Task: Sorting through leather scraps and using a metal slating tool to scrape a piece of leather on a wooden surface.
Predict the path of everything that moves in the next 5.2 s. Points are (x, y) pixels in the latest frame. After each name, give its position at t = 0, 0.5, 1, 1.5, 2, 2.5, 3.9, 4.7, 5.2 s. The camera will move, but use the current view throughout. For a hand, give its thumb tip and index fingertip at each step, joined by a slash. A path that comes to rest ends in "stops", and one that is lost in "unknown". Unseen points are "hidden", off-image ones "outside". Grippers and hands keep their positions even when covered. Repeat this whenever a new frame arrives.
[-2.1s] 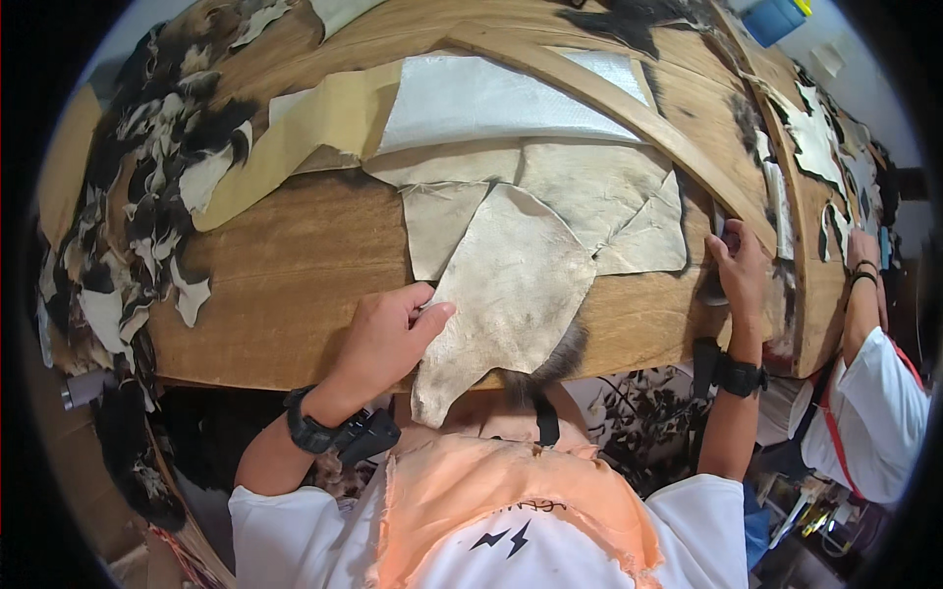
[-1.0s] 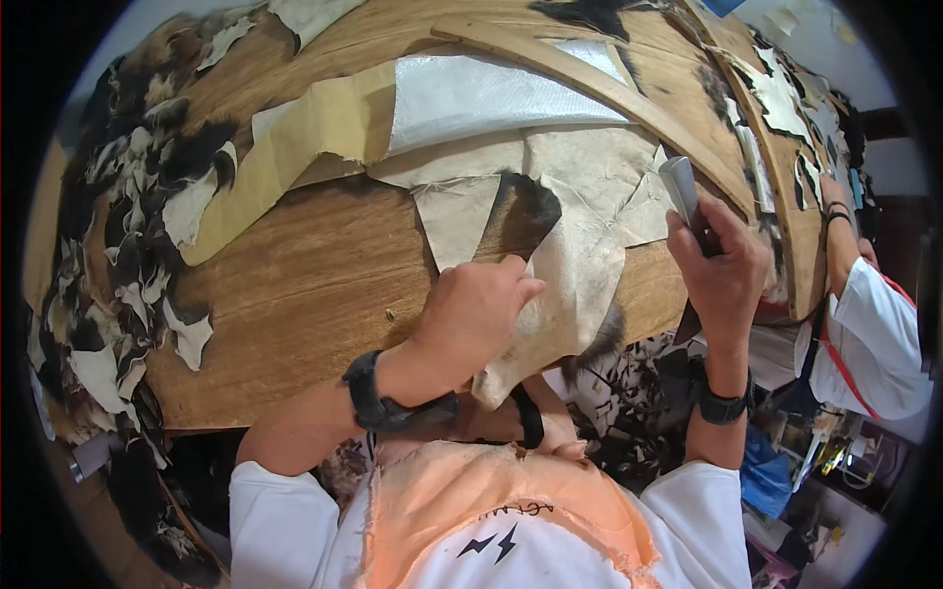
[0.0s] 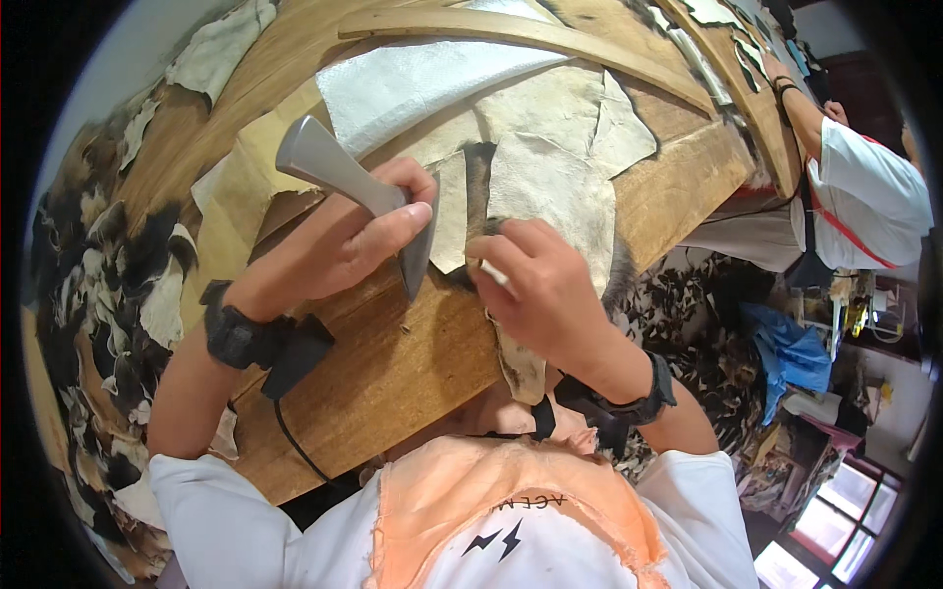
cream hide piece with dark fur edge: (553, 203) (553, 203) (553, 203) (553, 203) (553, 203) (553, 203) (543, 238) (521, 252) (521, 252)
metal slating tool: (376, 199) (388, 211) (391, 245) (388, 243) (395, 215) (408, 175) (670, 119) hidden hidden
long wooden plank: (545, 37) (545, 37) (545, 37) (545, 37) (545, 37) (545, 37) (545, 37) (539, 47) (596, 68)
folded white woven sheet: (420, 81) (420, 81) (420, 81) (420, 81) (420, 81) (420, 81) (420, 81) (420, 81) (452, 73)
narrow dark fur strip: (452, 214) (452, 214) (459, 202) (462, 191) (480, 164) (578, 67) hidden hidden hidden
left hand: (414, 209)/(415, 213) (424, 223)/(421, 226) (446, 266)/(425, 236) (440, 296)/(431, 224) (448, 262)/(432, 204) (462, 202)/(441, 190) (478, 291)/(459, 291) (336, 177)/(309, 171) (354, 159)/(340, 156)
right hand: (486, 275)/(482, 259) (464, 289)/(455, 268) (463, 284)/(466, 274) (472, 257)/(465, 236) (513, 168)/(501, 163) (627, 72)/(615, 49) (668, 121)/(667, 99) (609, 89)/(604, 44) (681, 137)/(674, 98)

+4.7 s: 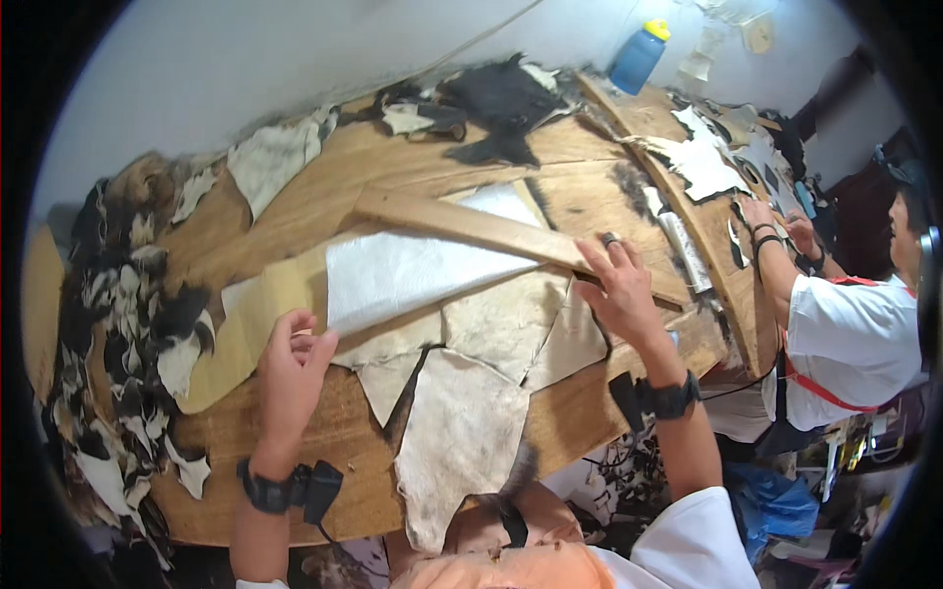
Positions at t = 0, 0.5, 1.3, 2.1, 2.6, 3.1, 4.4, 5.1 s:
long wooden plank: (523, 240) (570, 265) (634, 257) stops
left hand: (328, 332)/(310, 317) (351, 312)/(343, 303) (342, 409)/(345, 416) (326, 407)/(330, 414) (329, 407)/(333, 412) (341, 413)/(344, 416) (342, 403)/(348, 409) (348, 413)/(354, 418)
right hand: (581, 284)/(583, 239) (647, 329)/(643, 292) (667, 317)/(668, 297) (690, 289)/(699, 285) (705, 283)/(706, 286) (539, 333)/(541, 330) (503, 501)/(504, 502) (504, 517)/(506, 517)

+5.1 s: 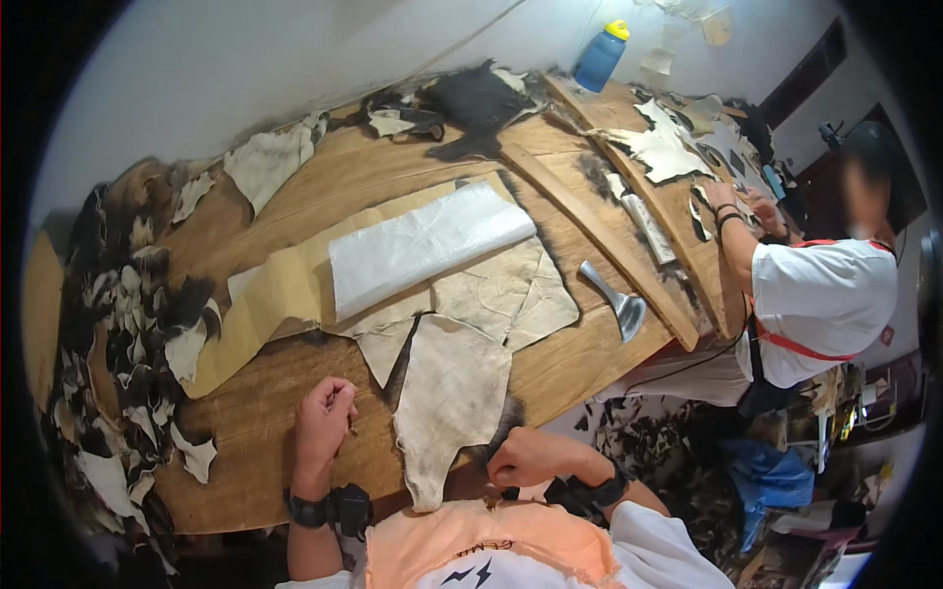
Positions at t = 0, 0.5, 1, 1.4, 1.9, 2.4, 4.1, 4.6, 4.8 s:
cream hide piece with dark fur edge: (449, 395) (449, 395) (447, 389) (434, 394) (437, 388) (452, 385) (455, 382) (430, 380) (430, 380)
metal slating tool: (616, 302) (616, 302) (616, 302) (616, 302) (616, 302) (616, 302) (606, 290) (614, 281) (585, 299)
left hand: (349, 388)/(355, 394) (365, 404)/(369, 411) (406, 414)/(399, 418) (382, 414)/(377, 418) (384, 407)/(377, 412) (456, 400)/(433, 335) (473, 412)/(440, 345) (498, 429)/(458, 365) (492, 420)/(460, 358)
right hand: (499, 478)/(500, 479) (502, 436)/(490, 441) (480, 329)/(486, 325) (478, 343)/(482, 342) (475, 335)/(480, 332) (504, 341)/(509, 337) (590, 314)/(595, 296) (615, 298)/(614, 277) (584, 312)/(578, 291)

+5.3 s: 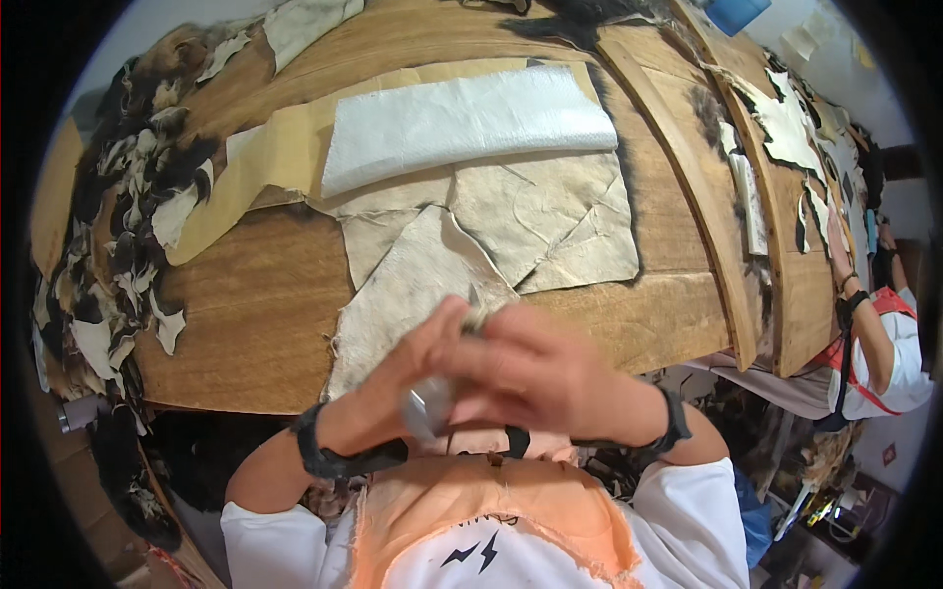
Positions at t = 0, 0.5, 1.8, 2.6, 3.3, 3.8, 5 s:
metal slating tool: (439, 386) (434, 291) (441, 301) (451, 324) (429, 286) (430, 275) (405, 260)
small fur-backed hide trimming: hidden hidden hidden hidden (478, 287) (484, 263) (496, 258)
left hand: (488, 384)/(487, 349) (455, 297)/(445, 286) (480, 303)/(460, 293) (504, 369)/(464, 314) (491, 322)/(447, 278) (488, 290)/(450, 257) (451, 273)/(438, 260)
right hand: (471, 394)/(464, 357) (520, 297)/(523, 285) (522, 327)/(509, 310) (508, 310)/(504, 300) (499, 294)/(491, 285) (504, 250)/(496, 246) (506, 275)/(506, 248)

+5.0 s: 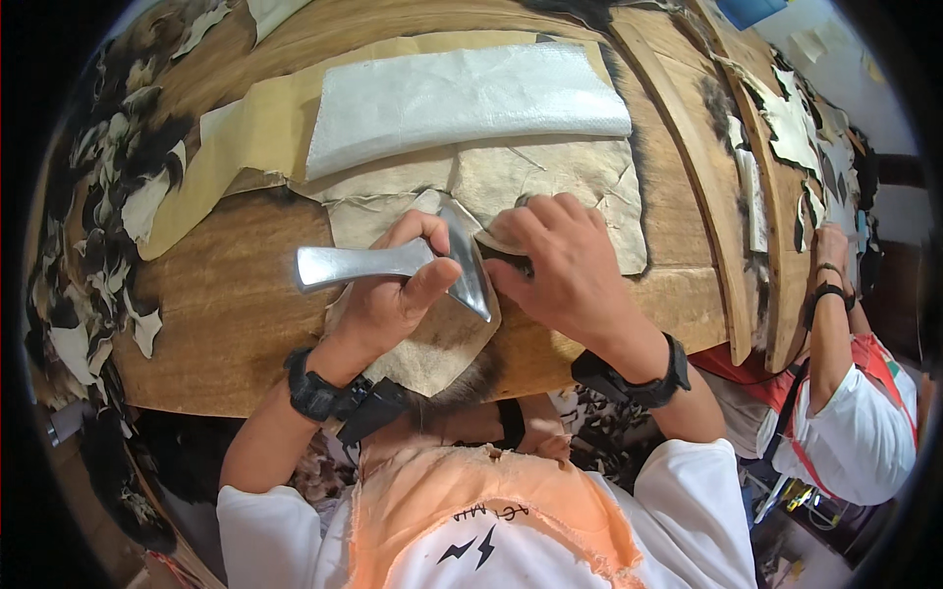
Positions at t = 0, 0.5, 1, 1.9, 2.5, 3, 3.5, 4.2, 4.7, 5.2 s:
metal slating tool: (413, 261) (419, 282) (413, 279) (441, 351) (690, 201) (684, 225) stops
small fur-backed hide trimming: (501, 247) (479, 251) (470, 233) hidden hidden hidden hidden hidden hidden hidden
left hand: (462, 272)/(439, 251) (492, 314)/(449, 266) (491, 303)/(444, 248) (508, 361)/(492, 341) (369, 259)/(388, 229) (349, 263)/(362, 238) (388, 208)/(403, 199) (437, 193)/(434, 185) (461, 220)/(472, 205) (454, 227)/(475, 206)
right hand: (511, 266)/(513, 237) (498, 236)/(499, 237) (494, 239)/(494, 239) (510, 425)/(538, 341) (669, 202)/(680, 184) (560, 159)/(563, 152) (564, 199)/(567, 189) (490, 253)/(495, 249) (532, 314)/(537, 297) (519, 301)/(524, 289)

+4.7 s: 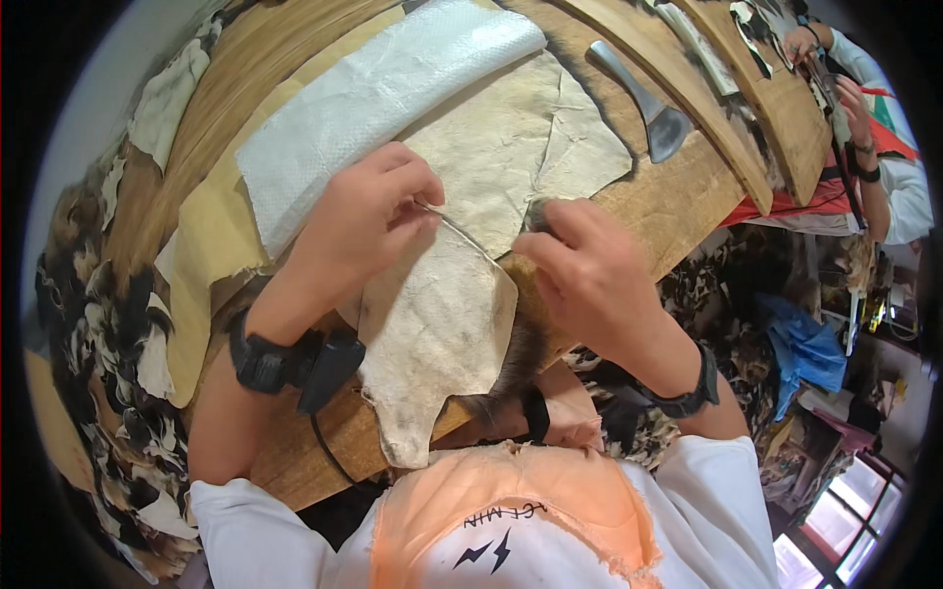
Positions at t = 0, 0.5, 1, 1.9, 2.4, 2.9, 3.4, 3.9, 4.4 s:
left hand: (427, 216)/(428, 198) (426, 225)/(434, 196) (431, 236)/(448, 215) (439, 236)/(448, 220) (438, 231)/(445, 217) (442, 226)/(449, 217) (434, 227)/(447, 222) (440, 218)/(442, 212) (445, 230)/(449, 222)
right hand: (541, 268)/(537, 250) (524, 261)/(522, 246) (471, 251)/(485, 239) (494, 227)/(485, 210) (501, 225)/(498, 222) (468, 232)/(486, 203) (471, 235)/(479, 200) (468, 237)/(455, 202) (485, 304)/(467, 290)

